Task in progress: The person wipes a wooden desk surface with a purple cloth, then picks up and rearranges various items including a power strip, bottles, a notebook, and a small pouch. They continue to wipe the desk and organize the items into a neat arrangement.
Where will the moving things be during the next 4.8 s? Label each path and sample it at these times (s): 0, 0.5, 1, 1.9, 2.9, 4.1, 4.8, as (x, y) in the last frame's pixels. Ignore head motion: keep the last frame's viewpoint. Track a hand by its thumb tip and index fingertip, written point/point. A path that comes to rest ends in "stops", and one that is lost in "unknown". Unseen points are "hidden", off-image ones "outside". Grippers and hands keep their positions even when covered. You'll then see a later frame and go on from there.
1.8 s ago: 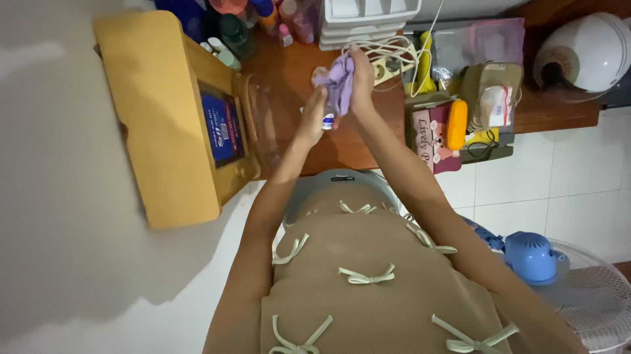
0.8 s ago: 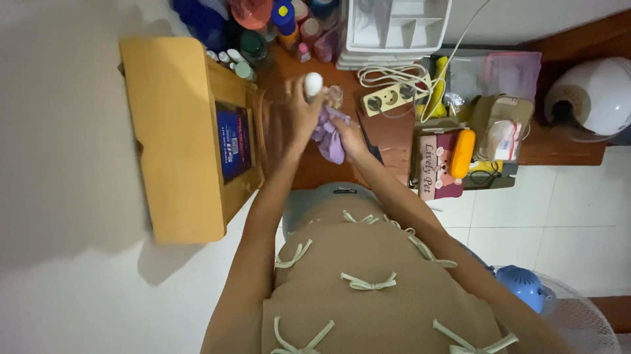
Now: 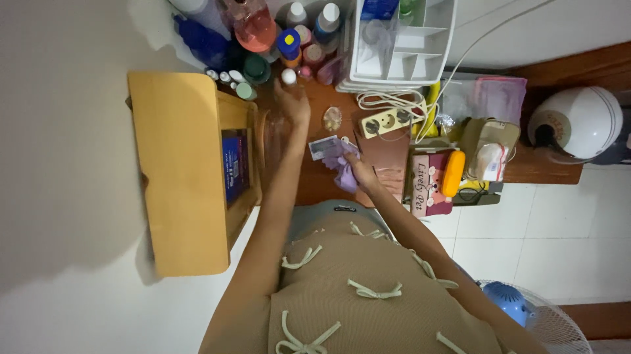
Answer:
purple cloth: (342, 165) (346, 169) (347, 157) (351, 153) (331, 142) (342, 175) (342, 175)
small white-capped bottle: (289, 78) (273, 74) stops
small clear plastic case: (332, 119) (332, 119) (333, 120) hidden (336, 123) (352, 150) (358, 133)
left hand: (299, 86)/(276, 76) (299, 84)/(284, 72) (325, 115)/(316, 110) (358, 128)/(355, 117) (325, 103)/(341, 98) (342, 133)/(343, 123) (341, 128)/(342, 123)
right hand: (338, 151)/(340, 153) (341, 155)/(342, 155) (337, 146)/(340, 141) (351, 137)/(366, 117) (329, 160)/(330, 139) (348, 151)/(359, 117) (344, 123)/(361, 91)

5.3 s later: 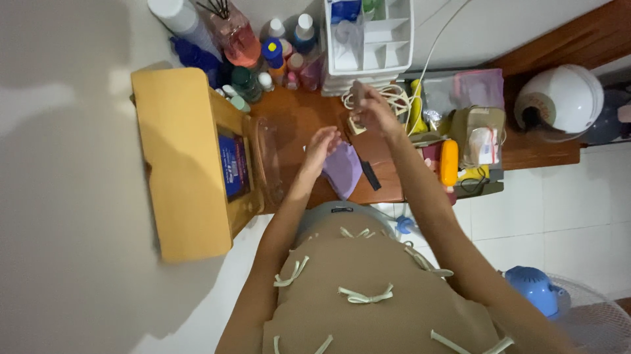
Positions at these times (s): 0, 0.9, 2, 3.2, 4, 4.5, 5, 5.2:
purple cloth: (342, 170) (342, 170) (342, 170) (342, 170) (342, 170) (336, 169) (350, 154) (349, 154)
small clear plastic case: (357, 96) (376, 102) (354, 116) hidden hidden hidden hidden hidden
translucent organizer drawer: (366, 78) (363, 86) (365, 100) (363, 104) (362, 86) (361, 80) stops
left hand: (334, 132)/(336, 127) (330, 137)/(331, 132) (341, 143)/(339, 126) (340, 144)/(336, 123) (359, 130)/(360, 104) (345, 119)/(342, 100) (318, 162)/(308, 141) (318, 151)/(311, 146)
right hand: (357, 101)/(355, 86) (387, 99)/(375, 96) (355, 109)/(349, 114) (374, 101)/(375, 84) (374, 114)/(373, 113) (334, 183)/(331, 154) (354, 157)/(355, 149) (352, 153)/(354, 147)

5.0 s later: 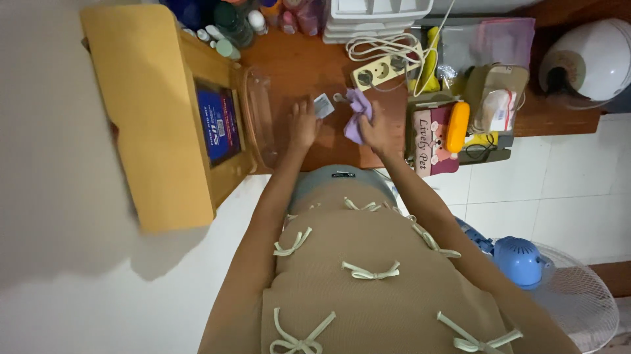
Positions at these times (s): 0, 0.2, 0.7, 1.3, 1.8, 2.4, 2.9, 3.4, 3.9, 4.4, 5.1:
purple cloth: (357, 114) (356, 115) (336, 84) (345, 70) (334, 123) (334, 123) (334, 123) (334, 114) (323, 107) (310, 82) (335, 82)
small printed card: (321, 106) (318, 100) (324, 96) (334, 90) (332, 86) (351, 39) outside hidden hidden hidden hidden
black tail comb: (369, 140) (369, 140) (369, 140) (369, 140) (369, 140) (369, 140) (369, 140) (366, 134) (359, 127) (322, 116) (316, 72)
left hand: (321, 121)/(311, 96) (321, 108)/(314, 102) (326, 95)/(330, 87) (333, 88)/(330, 99) (324, 85)/(321, 89) (324, 82)/(316, 67) (318, 92)/(315, 83) (336, 146)/(341, 118) (327, 109)/(313, 101) (310, 78)/(307, 76) (328, 84)/(336, 89)
right hand: (361, 117)/(363, 109) (359, 113)/(362, 107) (336, 91)/(336, 59) (342, 54)/(345, 37) (352, 84)/(345, 79) (350, 47)/(356, 45) outside (363, 139)/(371, 125) (349, 131)/(361, 124) (325, 129)/(324, 115) (339, 113)/(337, 91)

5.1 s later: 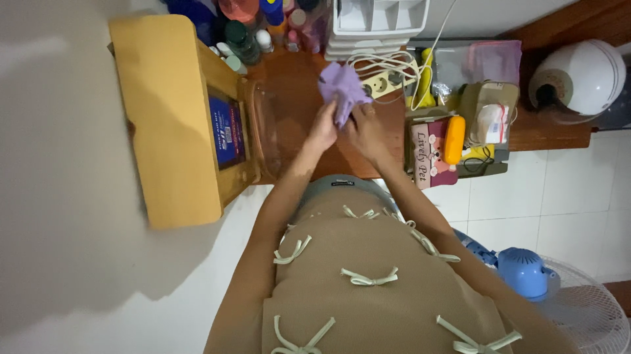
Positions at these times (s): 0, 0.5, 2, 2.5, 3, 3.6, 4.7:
purple cloth: (342, 89) (339, 81) (320, 114) (323, 115) (322, 119) (324, 138) (326, 125)
black tail comb: (324, 82) (319, 48) hidden hidden hidden hidden (288, 75)
small silver key: (346, 111) (346, 111) (346, 111) (346, 111) (346, 111) (350, 120) (338, 128)
left hand: (335, 92)/(342, 98) (336, 88)/(339, 91) (320, 115)/(319, 112) (323, 116)/(324, 115) (324, 121)/(321, 117) (321, 134)/(314, 132) (329, 125)/(328, 124)

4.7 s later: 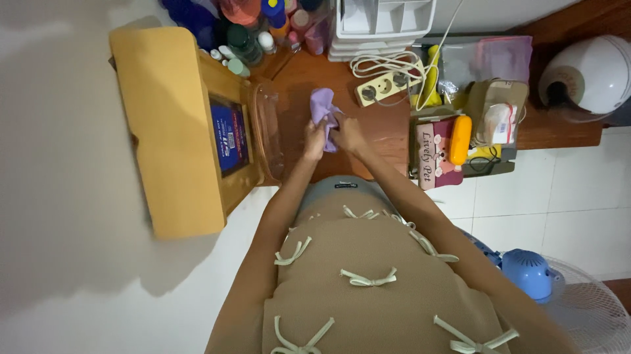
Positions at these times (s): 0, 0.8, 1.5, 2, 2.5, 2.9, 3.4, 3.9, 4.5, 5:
purple cloth: (323, 114) (311, 106) (311, 106) (311, 106) (311, 106) (311, 106) (311, 106) (311, 106) (298, 104) (303, 94)
black tail comb: (284, 62) hidden hidden (294, 64) (281, 95) outside (209, 23) (209, 34) hidden hidden
small silver key: (335, 117) (361, 15) (355, 25) (352, 33) stops
clear first aid box door: (268, 132) (268, 132) (268, 132) (268, 132) (268, 132) (268, 132) (268, 132) (268, 132) (253, 130) (259, 121)
left hand: (326, 115)/(326, 113) (298, 77)/(287, 58) (289, 68)/(287, 62) (289, 85)/(286, 67) (292, 95)/(281, 84) (278, 93)/(270, 82) (290, 101)/(284, 92) (293, 102)/(287, 93) (275, 128)/(251, 107) (258, 156)/(244, 139)
right hand: (330, 129)/(332, 119) (368, 16)/(362, 15) (363, 28)/(356, 20) (326, 66)/(314, 53) (292, 87)/(276, 77) outside (214, 27)/(221, 26) (217, 38)/(211, 28) (308, 100)/(306, 85) (282, 102)/(293, 78)

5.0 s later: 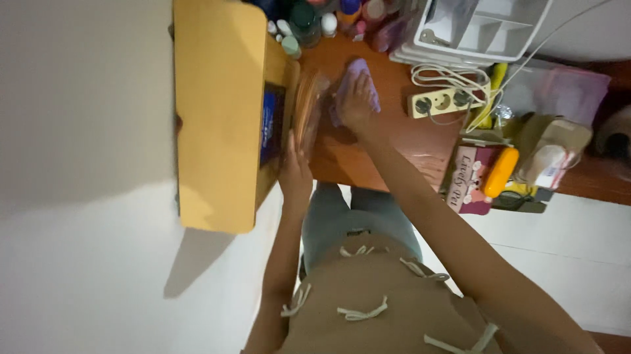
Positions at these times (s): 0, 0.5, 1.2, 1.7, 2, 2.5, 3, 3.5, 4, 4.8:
purple cloth: (355, 90) (334, 148) (341, 133) (430, 170) (400, 166) (413, 170) (426, 175) (491, 113) (462, 137) (422, 170)
cream power strip with cord: (445, 101) (445, 101) (445, 101) (464, 109) (464, 108) (470, 121) (444, 119) (439, 115) (442, 117) (456, 114)
clear first aid box door: (309, 116) (313, 100) (338, 115) stops
left hand: (301, 155)/(292, 134) (304, 132)/(295, 110) (414, 132)/(418, 103) (428, 132)/(454, 92) (428, 126)/(450, 92) (437, 132)/(458, 103) (411, 130)/(434, 103) (407, 121)/(413, 99) (411, 132)/(401, 111) (417, 121)/(426, 96)
right hand: (333, 95)/(350, 72) (310, 163)/(308, 143) (358, 156)/(369, 134) (406, 175)/(421, 158) (385, 181)/(388, 158) (405, 119)/(411, 109) (408, 179)/(423, 164) (503, 119)/(508, 106) unknown

